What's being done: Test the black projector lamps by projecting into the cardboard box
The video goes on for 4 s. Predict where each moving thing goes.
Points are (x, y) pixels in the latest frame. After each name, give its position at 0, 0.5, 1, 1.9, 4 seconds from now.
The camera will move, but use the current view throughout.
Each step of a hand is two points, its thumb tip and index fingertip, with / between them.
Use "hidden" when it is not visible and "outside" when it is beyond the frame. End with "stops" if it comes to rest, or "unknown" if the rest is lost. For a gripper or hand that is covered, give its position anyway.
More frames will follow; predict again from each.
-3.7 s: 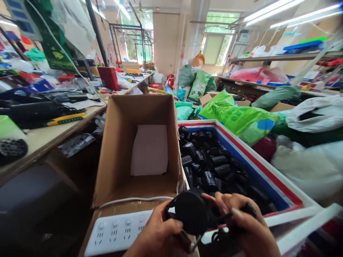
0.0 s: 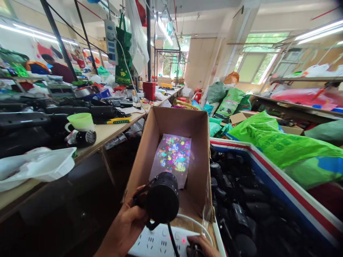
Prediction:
black projector lamp: (162, 198) (167, 202) (182, 218) (191, 233) hidden
left hand: (147, 212)/(146, 187) (150, 218)/(149, 193) (168, 249)/(180, 222) outside/(174, 201) unknown

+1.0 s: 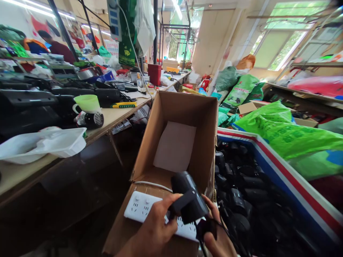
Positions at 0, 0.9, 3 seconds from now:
black projector lamp: (188, 196) (196, 209) outside
left hand: (175, 220)/(186, 199) (169, 229)/(180, 182) unknown
right hand: (207, 231)/(202, 197) (194, 232)/(203, 200) outside

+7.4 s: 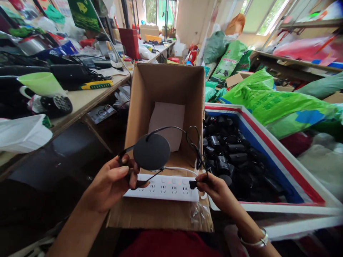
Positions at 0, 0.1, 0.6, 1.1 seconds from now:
black projector lamp: (152, 152) (153, 155) (149, 160) (147, 162)
right hand: (198, 182)/(198, 183) (194, 183)/(194, 185) (190, 181)/(188, 189) (187, 185)/(182, 190)

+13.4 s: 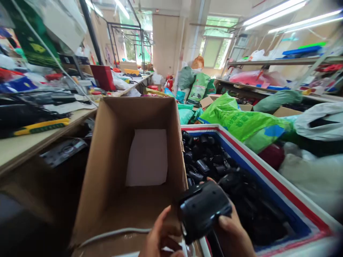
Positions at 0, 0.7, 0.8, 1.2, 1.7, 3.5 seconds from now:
black projector lamp: (204, 210) (163, 246) (164, 250) (167, 245) (143, 224) (145, 250)
left hand: (177, 248)/(169, 207) outside/(146, 248) outside/(141, 254) outside outside/(105, 254) outside
right hand: (221, 216)/(212, 180) (166, 255)/(183, 213) outside/(178, 223) outside/(196, 237) outside outside

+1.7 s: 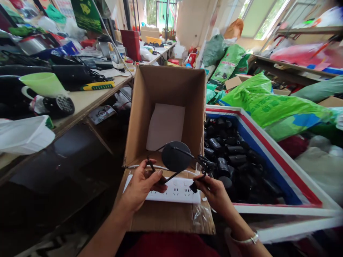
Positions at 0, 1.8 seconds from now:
black projector lamp: (176, 156) (182, 162)
right hand: (196, 182)/(194, 182) (188, 189)/(184, 186)

